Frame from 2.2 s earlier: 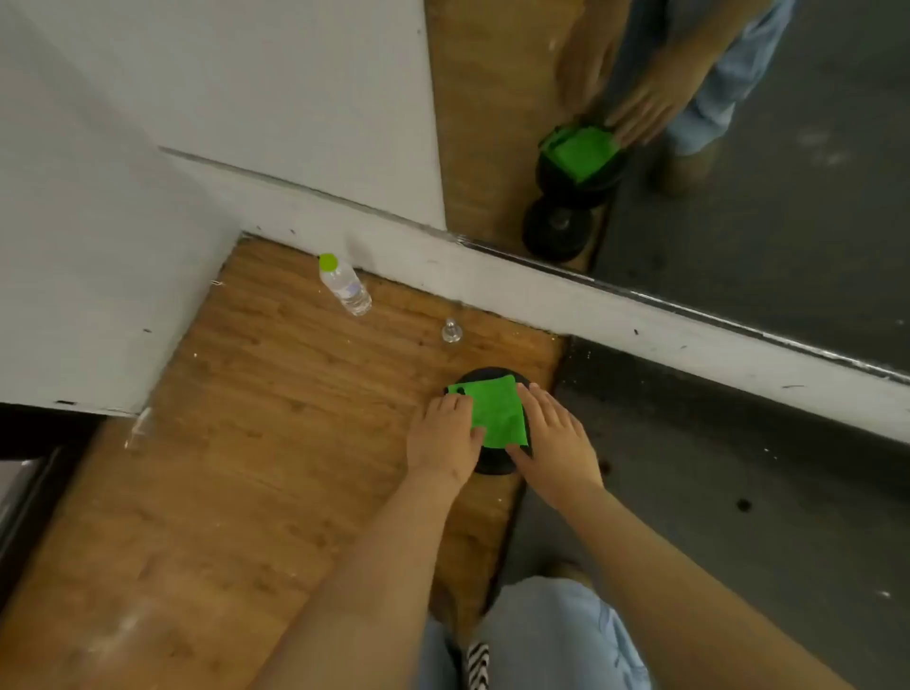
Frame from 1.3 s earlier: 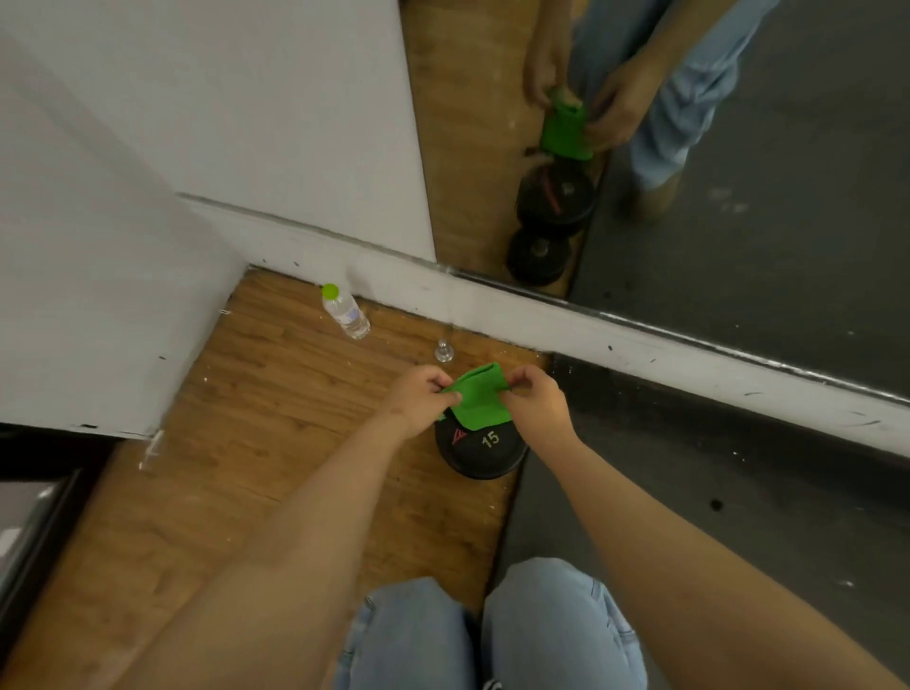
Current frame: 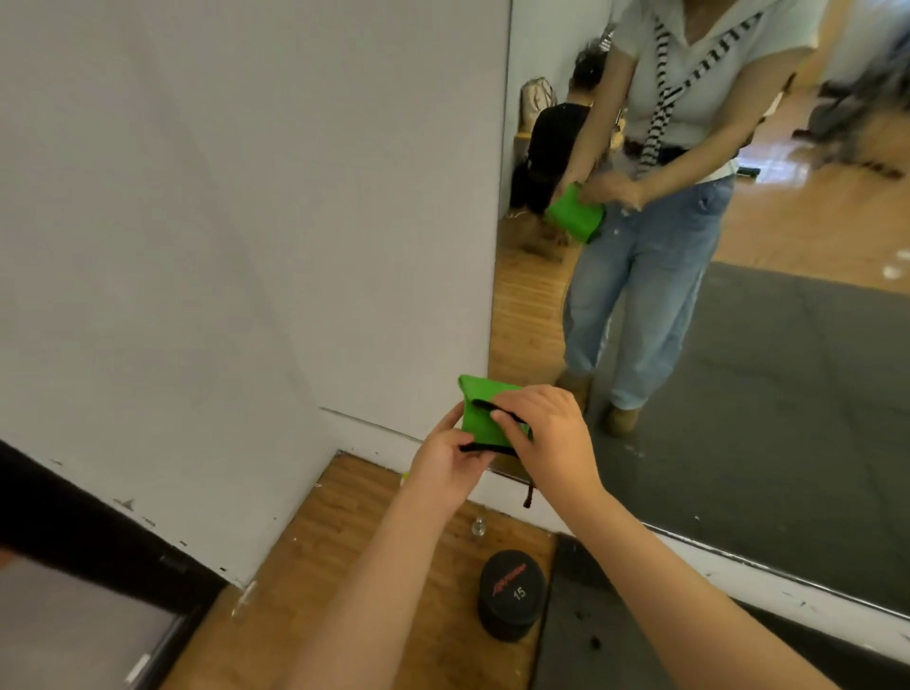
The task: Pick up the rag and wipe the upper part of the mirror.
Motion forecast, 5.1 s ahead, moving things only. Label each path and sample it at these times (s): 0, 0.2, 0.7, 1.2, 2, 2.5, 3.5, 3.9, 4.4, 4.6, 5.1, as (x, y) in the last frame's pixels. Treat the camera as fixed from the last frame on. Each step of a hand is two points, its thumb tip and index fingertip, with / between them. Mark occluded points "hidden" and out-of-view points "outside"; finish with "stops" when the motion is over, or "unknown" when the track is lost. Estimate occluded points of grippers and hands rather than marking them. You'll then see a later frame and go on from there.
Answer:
green rag with black trim: (491, 413) (490, 410) (517, 357) (606, 228) outside outside outside hidden hidden hidden hidden
left hand: (475, 443)/(480, 406) (472, 433)/(481, 400) (482, 355)/(506, 355) (563, 222)/(574, 196) outside outside unknown
right hand: (496, 407)/(494, 401) (481, 430)/(478, 423) (506, 394)/(507, 375) (631, 197)/(621, 188) outside outside unknown

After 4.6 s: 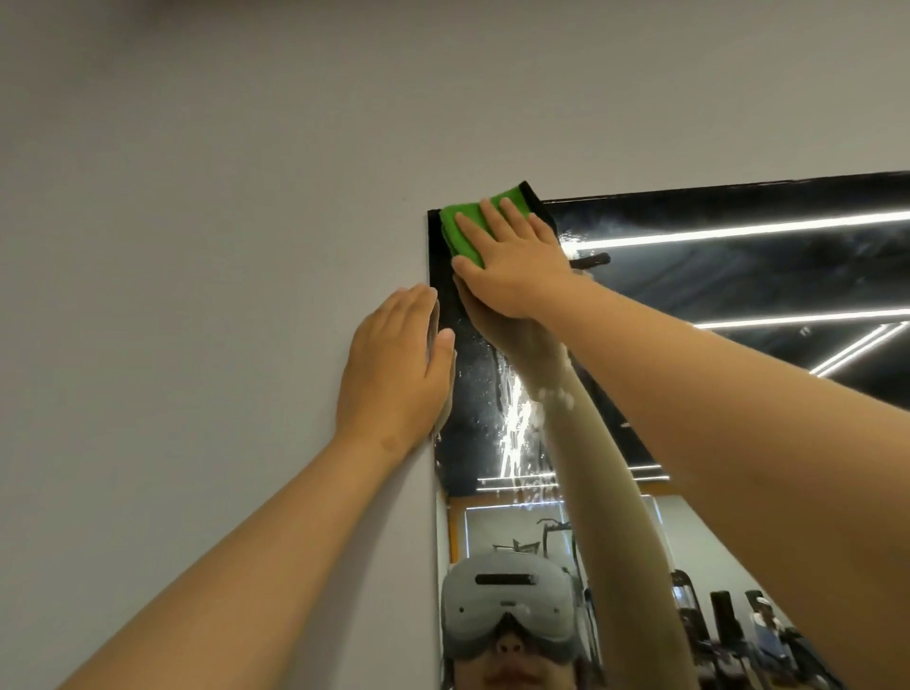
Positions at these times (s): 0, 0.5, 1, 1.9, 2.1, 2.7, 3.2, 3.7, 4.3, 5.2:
green rag with black trim: (495, 232) (492, 208) (535, 209) (469, 279) (501, 267) (486, 344) (498, 329) (499, 327) (492, 361) (518, 396)
left hand: (445, 325)/(428, 282) (441, 324)/(425, 273) (452, 325)/(430, 274) (429, 330)/(414, 280) (427, 342)/(417, 282) (438, 433)/(423, 352) (433, 438)/(420, 355) (432, 442)/(418, 361) (428, 459)/(416, 375) (429, 484)/(416, 403)
right hand: (457, 252)/(461, 207) (462, 228)/(466, 187) (504, 230)/(502, 189) (442, 304)/(422, 258) (482, 282)/(462, 242) (465, 389)/(434, 330) (459, 360)/(447, 299) (476, 354)/(448, 302) (478, 403)/(436, 357) (500, 456)/(465, 396)

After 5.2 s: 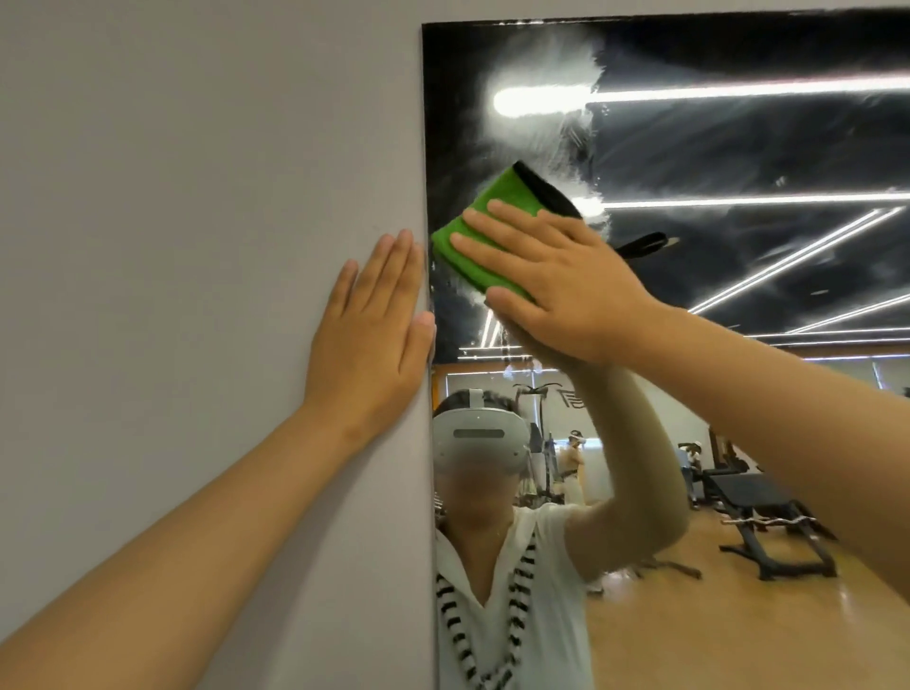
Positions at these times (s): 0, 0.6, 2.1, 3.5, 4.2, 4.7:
green rag with black trim: (508, 233) (534, 289) (660, 204) (647, 153) (593, 160) (657, 107)
left hand: (425, 304)/(413, 238) (437, 319)/(413, 251) (534, 289)/(500, 228) (541, 288)/(495, 232) (534, 301)/(498, 232) (533, 300)/(497, 228)
right hand: (488, 285)/(458, 233) (513, 350)/(472, 294) (632, 232)/(613, 173) (615, 182)/(594, 122) (577, 191)/(542, 138) (633, 116)/(623, 63)

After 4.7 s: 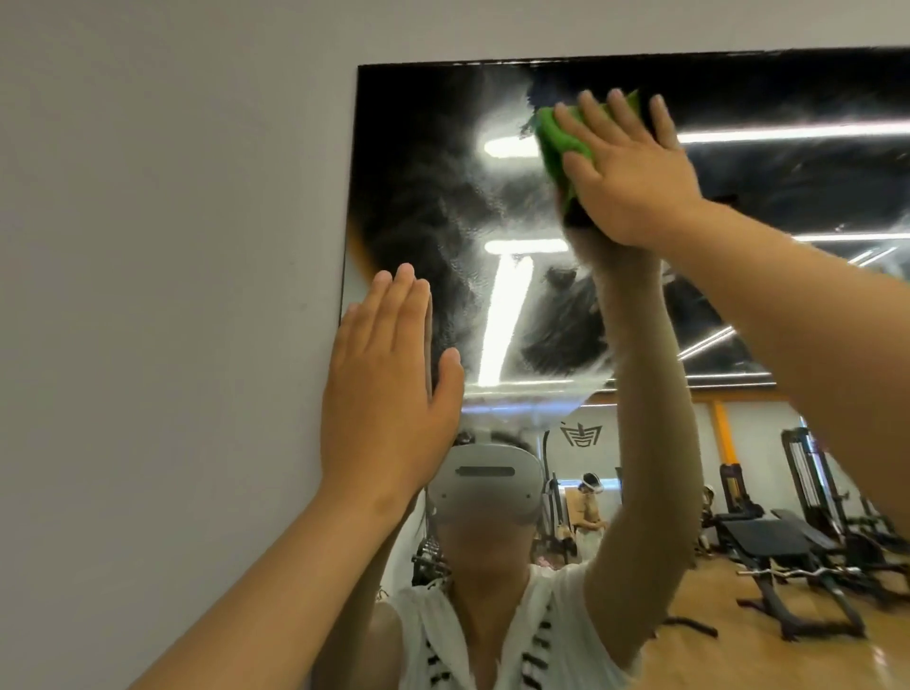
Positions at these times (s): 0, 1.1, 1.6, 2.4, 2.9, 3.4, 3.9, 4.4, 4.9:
green rag with black trim: (593, 145) (517, 129) (566, 90) (654, 82) (693, 72) (624, 108) (668, 162) (706, 175) (723, 217)
left hand: (448, 341)/(415, 265) (450, 344)/(419, 269) (457, 343)/(424, 269) (527, 331)/(500, 254) (614, 368)/(590, 292) (607, 370)/(584, 292) (609, 373)/(593, 288) (617, 373)/(585, 282) (611, 374)/(572, 282)
right hand: (567, 153)/(558, 103) (503, 138)/(483, 89) (540, 94)/(532, 48) (629, 90)/(619, 40) (659, 75)/(657, 30) (607, 115)/(586, 70) (651, 178)/(624, 126) (683, 185)/(657, 135) (683, 224)/(667, 170)

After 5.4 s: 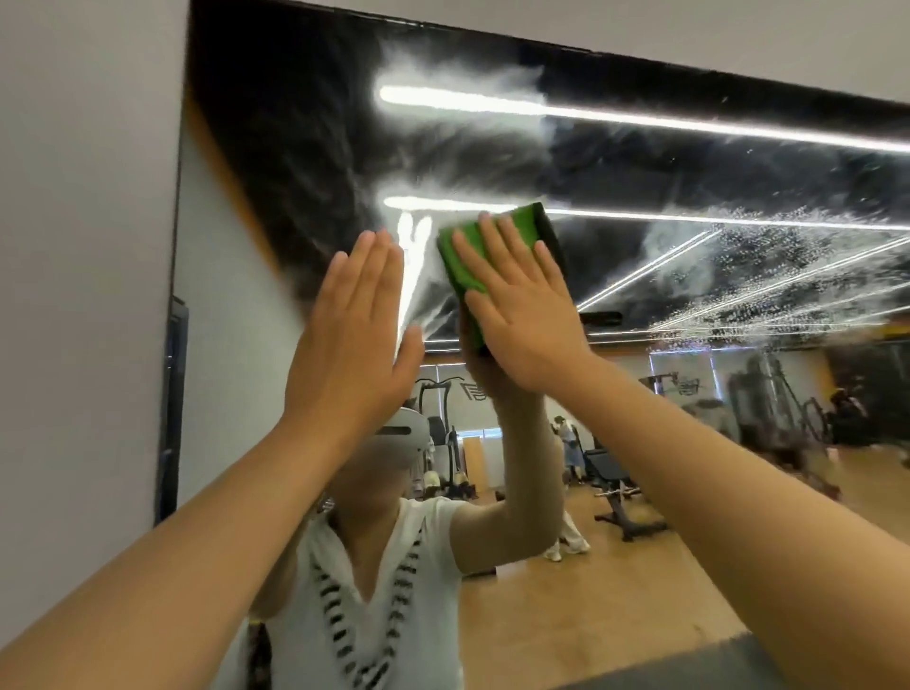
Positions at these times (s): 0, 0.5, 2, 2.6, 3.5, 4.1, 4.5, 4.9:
green rag with black trim: (500, 267) (459, 324) (530, 310) (571, 274) (541, 206) (517, 203) (570, 154) (547, 135)
left hand: (418, 312)/(393, 233) (383, 301)/(354, 231) (481, 323)/(454, 250) (504, 325)/(473, 262) (505, 330)/(473, 269) (505, 328)/(472, 259) (541, 346)/(542, 296) (520, 340)/(502, 298)
right hand: (472, 286)/(459, 226) (423, 358)/(403, 298) (523, 353)/(484, 305) (548, 307)/(521, 259) (522, 220)/(501, 172) (504, 234)/(473, 188) (550, 160)/(532, 116) (526, 141)/(511, 97)

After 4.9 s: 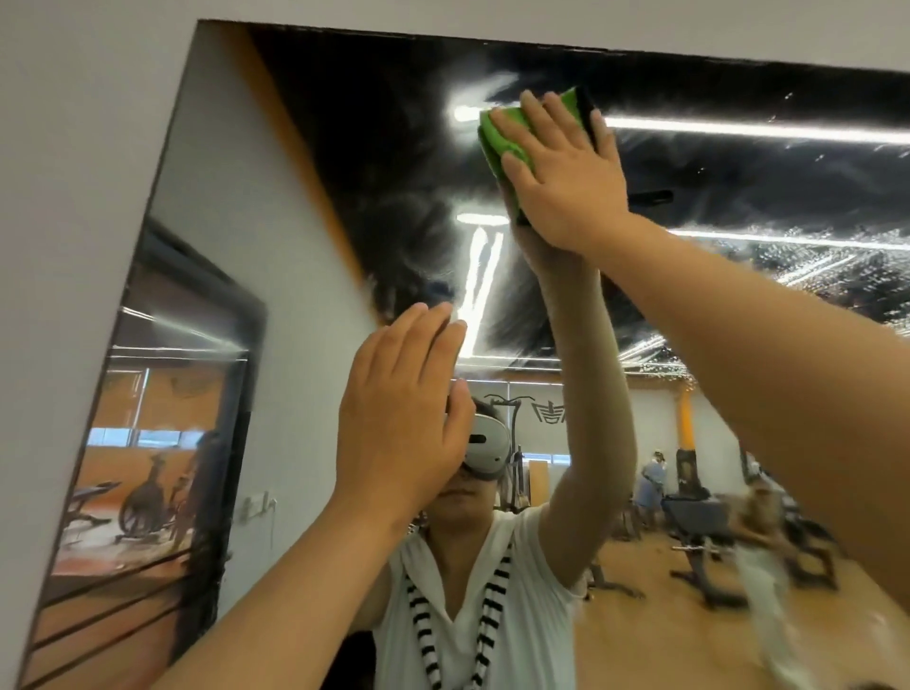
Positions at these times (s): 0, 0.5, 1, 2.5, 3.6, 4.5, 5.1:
green rag with black trim: (535, 144) (543, 133) (531, 90) (601, 71) (559, 149) (602, 238) (608, 288)
left hand: (458, 371)/(454, 322) (454, 368)/(443, 316) (449, 365)/(439, 314) (444, 364)/(433, 313) (439, 364)/(424, 316) stops
right hand: (506, 151)/(496, 104) (503, 138)/(501, 89) (495, 94)/(498, 46) (565, 68)/(568, 24) (535, 163)/(514, 116) (589, 268)/(558, 220) (583, 309)/(558, 263)

